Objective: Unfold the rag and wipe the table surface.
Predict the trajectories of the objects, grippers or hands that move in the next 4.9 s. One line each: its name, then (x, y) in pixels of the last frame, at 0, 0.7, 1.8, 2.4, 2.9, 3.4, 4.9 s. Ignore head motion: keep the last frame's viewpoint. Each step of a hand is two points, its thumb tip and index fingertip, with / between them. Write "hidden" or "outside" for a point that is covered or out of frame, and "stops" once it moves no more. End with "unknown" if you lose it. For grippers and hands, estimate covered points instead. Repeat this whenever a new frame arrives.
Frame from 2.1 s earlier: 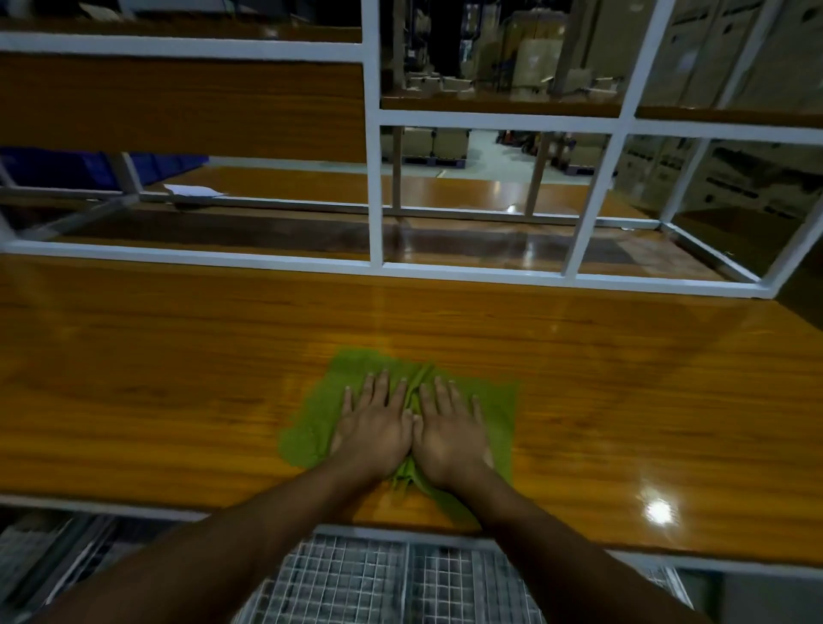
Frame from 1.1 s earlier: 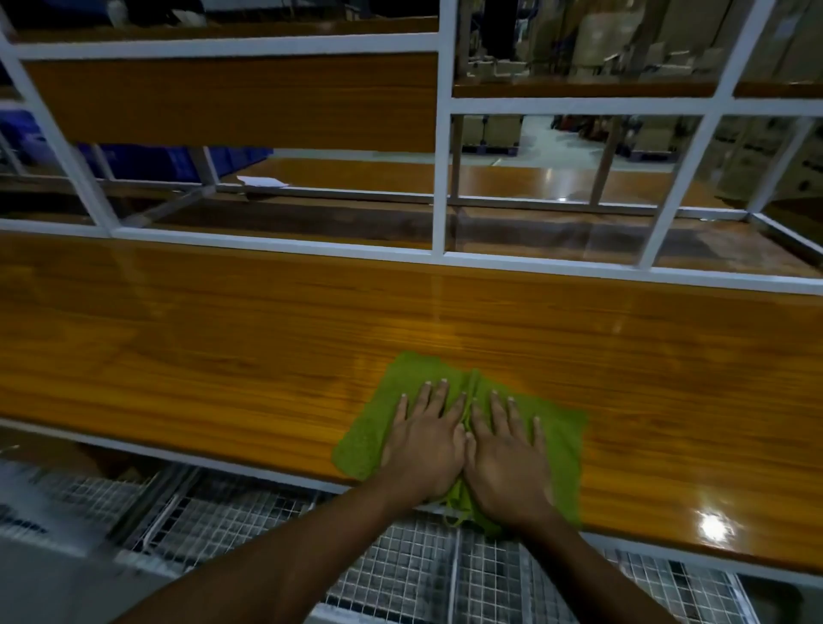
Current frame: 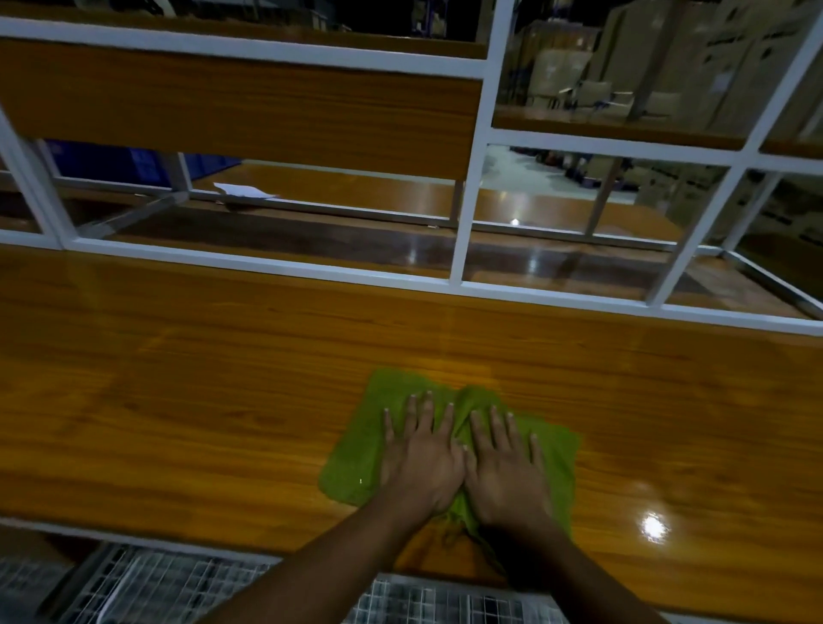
green rag: (457, 453) (460, 350) (442, 442) (444, 498) (498, 436) (480, 352) (279, 319)
left hand: (459, 437)/(448, 397) (460, 333)/(451, 313) (441, 425)/(430, 391) (449, 475)/(433, 427) (501, 418)/(489, 384) (483, 335)/(474, 316) (277, 303)/(277, 288)
right hand: (467, 447)/(475, 406) (463, 338)/(471, 319) (447, 432)/(462, 400) (457, 493)/(463, 442) (503, 424)/(516, 397) (485, 339)/(498, 322) (277, 306)/(295, 291)

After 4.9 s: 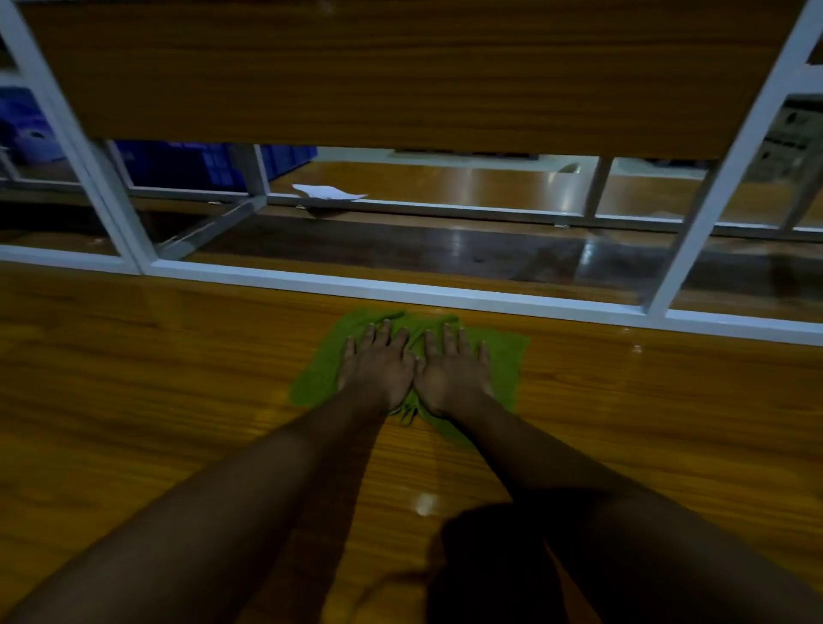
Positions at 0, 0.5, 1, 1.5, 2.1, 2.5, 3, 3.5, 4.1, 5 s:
green rag: (413, 369) (475, 384) (704, 418) (656, 434) (381, 438) (419, 492) (638, 474) (592, 483) (434, 544) (492, 592)
left hand: (412, 348)/(404, 324) (479, 362)/(455, 331) (711, 395)/(674, 358) (663, 410)/(636, 373) (377, 415)/(362, 377) (420, 461)/(389, 413) (642, 449)/(592, 400) (593, 457)/(562, 408) (428, 518)/(412, 452) (494, 555)/(459, 479)
right hand: (415, 353)/(430, 328) (485, 368)/(491, 339) (721, 406)/(719, 375) (662, 418)/(681, 389) (378, 424)/(403, 382) (428, 471)/(431, 420) (654, 458)/(641, 415) (603, 466)/(614, 424) (438, 532)/(467, 467) (527, 604)/(515, 497)

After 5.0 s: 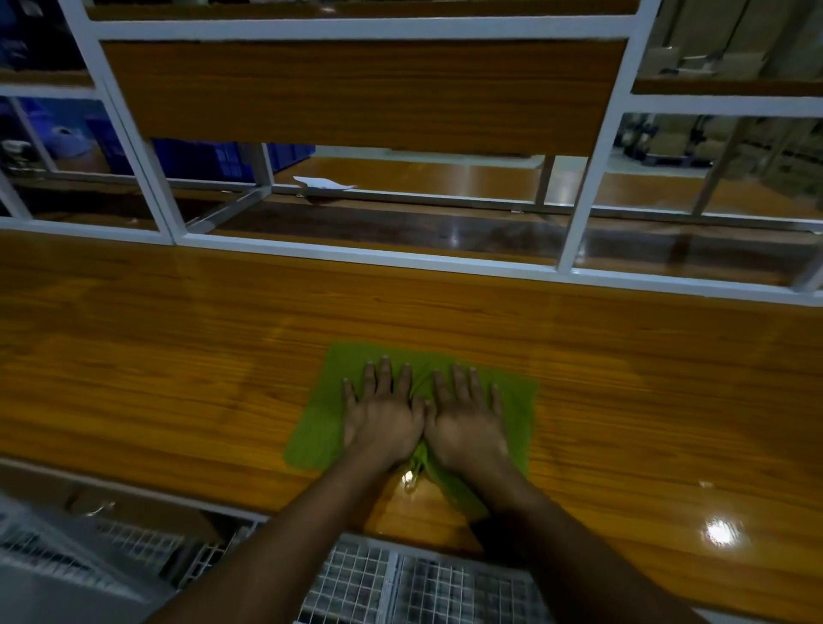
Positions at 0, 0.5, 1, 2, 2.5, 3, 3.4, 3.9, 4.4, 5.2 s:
green rag: (418, 417) (495, 491) (522, 436) (561, 493) (381, 470) (194, 436) (150, 399) (226, 348) (347, 361) (256, 409)
left hand: (421, 398)/(404, 361) (503, 474)/(471, 417) (524, 418)/(497, 380) (566, 475)/(547, 422) (383, 442)/(384, 395) (176, 413)/(206, 367) (143, 372)/(167, 340) (228, 330)/(230, 307) (345, 342)/(345, 316) (253, 405)/(262, 382)
right hand: (429, 402)/(438, 370) (507, 476)/(504, 448) (531, 424)/(536, 392) (567, 480)/(576, 438) (388, 445)/(402, 454) (206, 413)/(239, 419) (155, 382)/(188, 358) (225, 337)/(249, 314) (345, 348)/(368, 327) (259, 392)/(286, 383)

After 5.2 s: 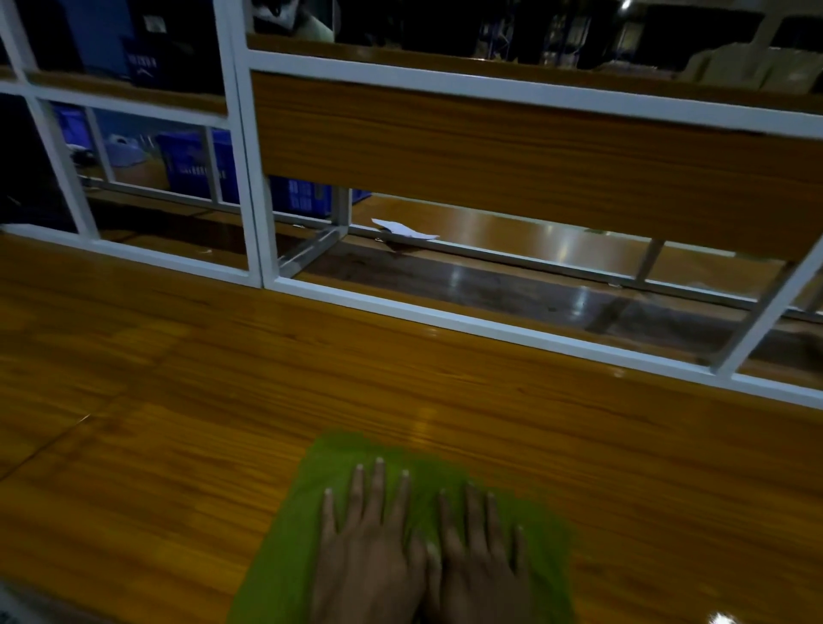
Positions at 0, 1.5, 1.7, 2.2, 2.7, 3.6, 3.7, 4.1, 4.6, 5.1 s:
green rag: (414, 543) (404, 534) (411, 469) (488, 453) (542, 522) (426, 441) (431, 421) (483, 387) (515, 391) (358, 360)
left hand: (422, 545)/(410, 498) (408, 519)/(399, 482) (416, 443)/(402, 401) (491, 429)/(478, 394) (549, 494)/(537, 446) (434, 418)/(424, 388) (437, 399)/(425, 370) (486, 367)/(471, 344) (515, 376)/(505, 351) (357, 344)/(354, 324)
right hand: (428, 524)/(436, 500) (417, 511)/(426, 510) (421, 451)/(433, 421) (495, 440)/(509, 411) (557, 512)/(565, 470) (437, 426)/(446, 395) (441, 407)/(449, 380) (493, 373)/(499, 354) (520, 381)/(536, 364) (359, 347)/(378, 332)

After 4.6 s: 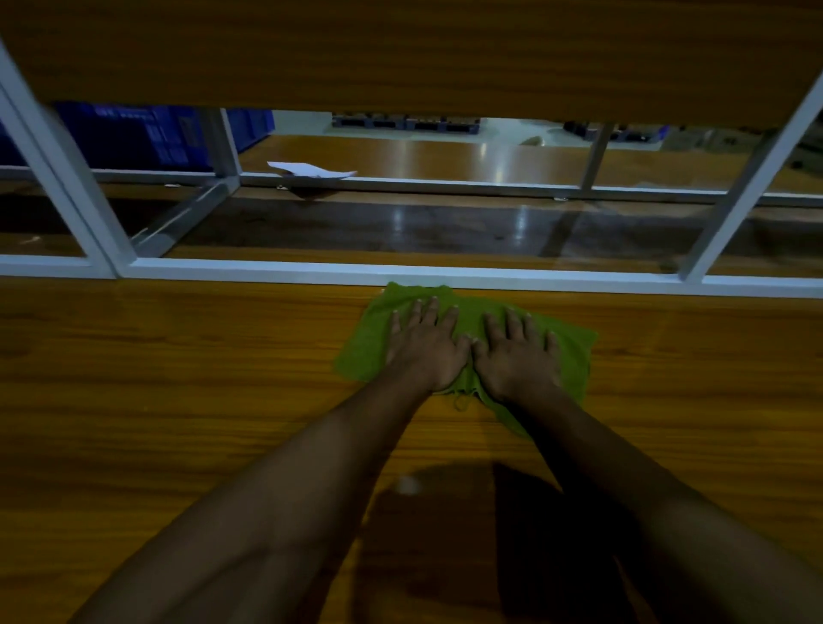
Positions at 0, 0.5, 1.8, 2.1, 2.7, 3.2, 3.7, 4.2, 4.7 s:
green rag: (471, 349) (266, 351) (508, 340) (531, 339) (438, 359) (204, 342) (125, 353) (169, 377) (414, 362)
left hand: (468, 331)/(453, 302) (258, 333)/(252, 305) (513, 320)/(492, 292) (537, 319)/(512, 292) (436, 343)/(430, 316) (192, 324)/(199, 300) (113, 334)/(114, 307) (166, 353)/(150, 324) (420, 342)/(396, 312)
right hand: (475, 336)/(491, 310) (261, 336)/(288, 309) (521, 327)/(526, 303) (544, 324)/(551, 302) (438, 349)/(465, 322) (195, 330)/(232, 302) (114, 343)/(149, 313) (171, 362)/(191, 330) (424, 351)/(431, 322)

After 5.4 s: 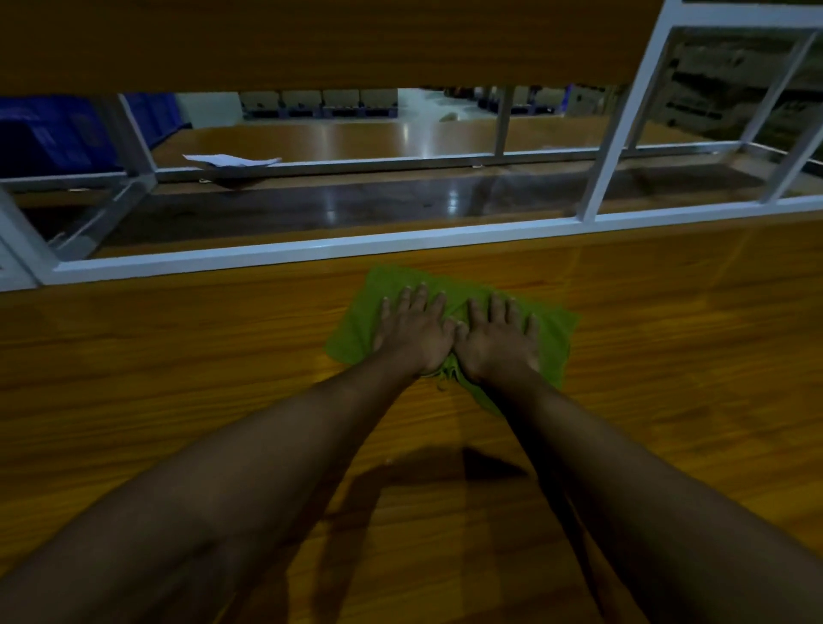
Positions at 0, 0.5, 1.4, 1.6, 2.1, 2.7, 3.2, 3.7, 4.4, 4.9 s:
green rag: (454, 333) (281, 380) outside outside outside outside outside outside (40, 400) (76, 346)
left hand: (452, 314)/(440, 290) (270, 359)/(269, 327) outside outside outside (153, 609)/(137, 518) outside outside (20, 377)/(35, 338) (64, 322)/(67, 293)
right hand: (459, 320)/(476, 294) (274, 367)/(307, 331) outside/(7, 438) outside outside outside/(200, 522) outside outside (20, 387)/(68, 345) (57, 329)/(97, 298)

